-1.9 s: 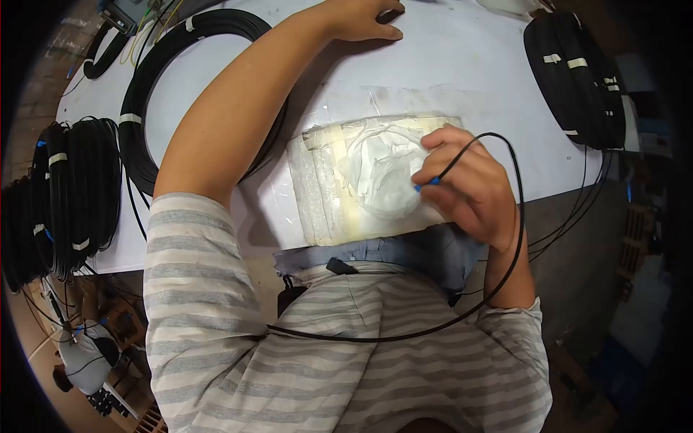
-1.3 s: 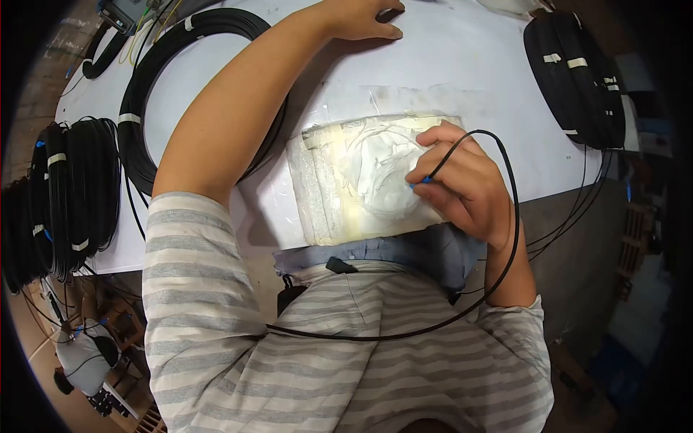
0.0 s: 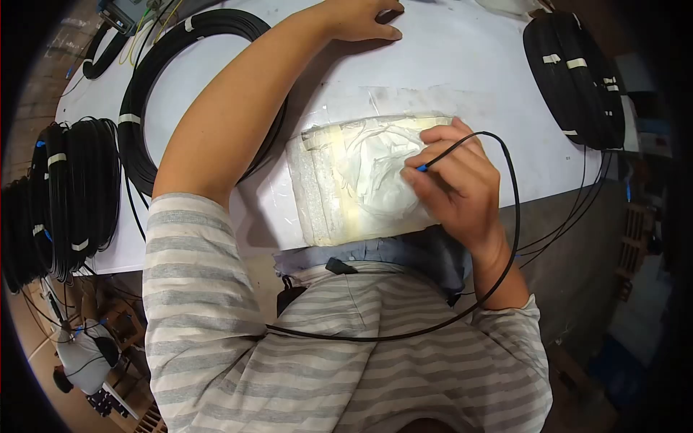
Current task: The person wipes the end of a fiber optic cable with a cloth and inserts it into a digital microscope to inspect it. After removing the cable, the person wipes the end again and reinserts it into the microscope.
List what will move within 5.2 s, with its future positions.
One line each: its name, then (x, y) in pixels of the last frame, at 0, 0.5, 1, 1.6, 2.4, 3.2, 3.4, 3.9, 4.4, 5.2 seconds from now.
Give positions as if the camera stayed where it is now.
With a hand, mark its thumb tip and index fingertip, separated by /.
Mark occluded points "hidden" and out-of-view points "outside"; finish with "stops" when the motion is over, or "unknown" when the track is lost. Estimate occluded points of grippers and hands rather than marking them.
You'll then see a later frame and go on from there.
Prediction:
black fiber optic cable with blue connector: (422, 169) (432, 160) (424, 168) (435, 166) (427, 166) (450, 138) (475, 57) outside outside outside
left hand: (394, 36)/(394, 8) (394, 35)/(394, 9) (400, 39)/(403, 8) (375, 170)/(450, 106) (365, 160)/(440, 105) (367, 161)/(446, 109) (417, 122)/(443, 84) (410, 52)/(420, 31) stops
right hand: (405, 174)/(414, 165) (412, 163)/(420, 157) (405, 173)/(414, 166) (418, 168)/(426, 158) (410, 177)/(417, 164) (444, 146)/(442, 130) (471, 62)/(468, 54) outside outside outside

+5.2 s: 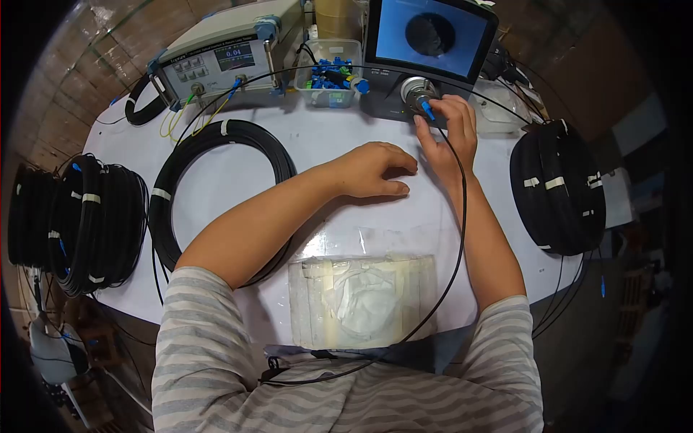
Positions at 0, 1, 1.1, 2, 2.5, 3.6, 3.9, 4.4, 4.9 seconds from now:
black fiber optic cable with blue connector: (428, 109) (427, 109) (427, 109) (427, 109) (427, 109) (426, 240) (406, 304) (386, 304) (389, 308)
left hand: (403, 194)/(412, 171) (404, 190)/(414, 170) (403, 190)/(413, 170) (404, 192)/(414, 171) (402, 191)/(413, 170) (395, 260)/(418, 199) (368, 301)/(417, 222) (353, 292)/(416, 225) (352, 291)/(414, 227)
right hand: (419, 118)/(433, 101) (404, 108)/(429, 86) (405, 109)/(429, 86) (403, 107)/(434, 89) (404, 108)/(435, 92) (434, 242)/(434, 230) (408, 308)/(408, 297) (382, 309)/(383, 303) (382, 313)/(380, 307)

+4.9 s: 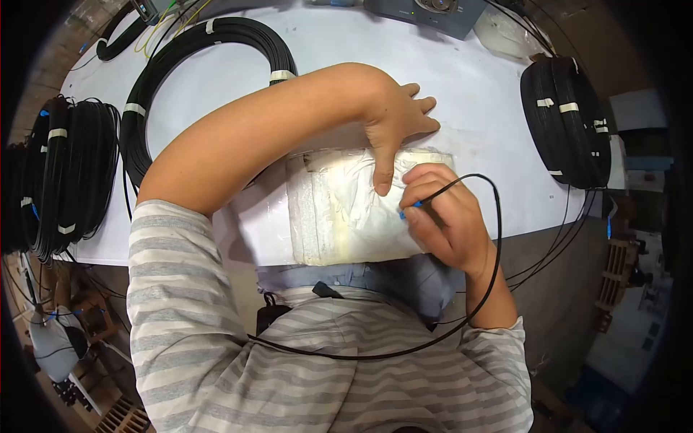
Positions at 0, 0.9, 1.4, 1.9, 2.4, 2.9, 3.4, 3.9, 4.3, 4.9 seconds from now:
black fiber optic cable with blue connector: (414, 207) (411, 208) (408, 200) (412, 195) (414, 196) (420, 193) (411, 198) (413, 196) (414, 198) (415, 212)
right hand: (406, 213)/(406, 203) (405, 216)/(404, 205) (403, 210)/(402, 199) (402, 204)/(407, 192) (400, 202)/(408, 194) (408, 193)/(415, 189) (396, 200)/(404, 196) (399, 199)/(407, 195) (401, 206)/(408, 196) (406, 218)/(408, 206)

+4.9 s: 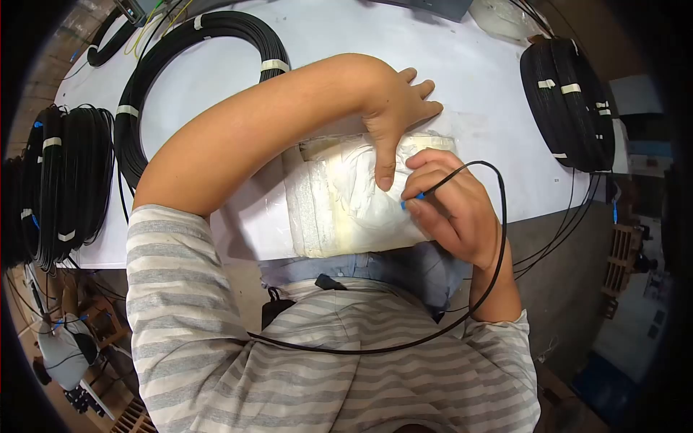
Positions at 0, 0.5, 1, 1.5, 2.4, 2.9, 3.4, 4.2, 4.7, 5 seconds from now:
black fiber optic cable with blue connector: (417, 198) (413, 195) (425, 188) (416, 203) (411, 179) (428, 177) (415, 178) (463, 38) outside outside
left hand: (366, 186)/(431, 107) (364, 183)/(428, 108) (365, 183)/(429, 109) (364, 182)/(429, 108) (365, 180)/(428, 109) (367, 182)/(428, 109) (364, 182)/(429, 111) (413, 99)/(427, 66) (416, 85)/(428, 63) (419, 87)/(428, 65)
right hand: (408, 205)/(409, 192) (406, 203)/(406, 193) (417, 196)/(419, 187) (406, 213)/(408, 202) (395, 190)/(406, 177) (414, 182)/(421, 171) (403, 183)/(411, 173) (469, 44)/(466, 36) (436, 11)/outside (438, 12)/outside

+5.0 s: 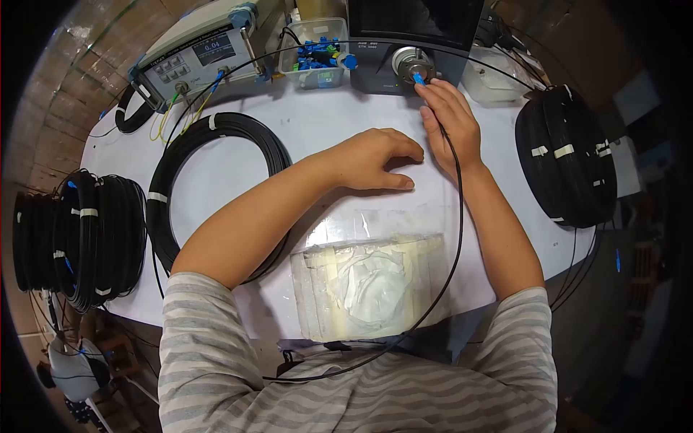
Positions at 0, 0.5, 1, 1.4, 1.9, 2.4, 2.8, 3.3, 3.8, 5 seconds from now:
left hand: (409, 188)/(419, 161) (409, 187)/(419, 160) (409, 186)/(419, 159) (408, 158)/(412, 135) (403, 152)/(407, 133) unknown
right hand: (423, 107)/(420, 87) (422, 101)/(419, 82) (415, 88)/(412, 70) (410, 90)/(437, 52) (402, 81)/(423, 53) (402, 82)/(420, 51) (403, 82)/(422, 53) stops

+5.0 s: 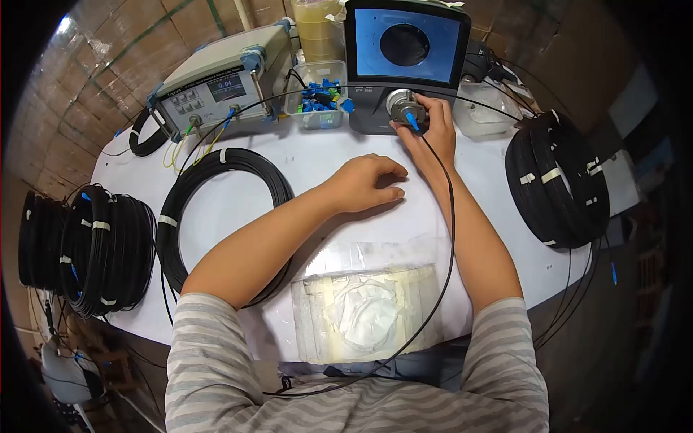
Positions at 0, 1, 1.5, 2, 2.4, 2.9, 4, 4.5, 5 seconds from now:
black fiber optic cable with blue connector: (412, 120) (412, 120) (412, 120) (412, 120) (412, 120) (402, 127) (393, 311) (393, 312) (395, 305)
left hand: (398, 195)/(402, 176) (398, 197)/(402, 177) (398, 197)/(403, 177) (398, 197)/(403, 177) (399, 197)/(402, 178) (399, 203)/(402, 179) (370, 297)/(426, 240) stops
right hand: (395, 124)/(415, 98) (395, 124)/(415, 98) (395, 124)/(415, 97) (397, 127)/(416, 96) (401, 129)/(423, 93) (399, 132)/(396, 120) (380, 315)/(383, 304) (382, 313)/(383, 307) (381, 308)/(385, 304)

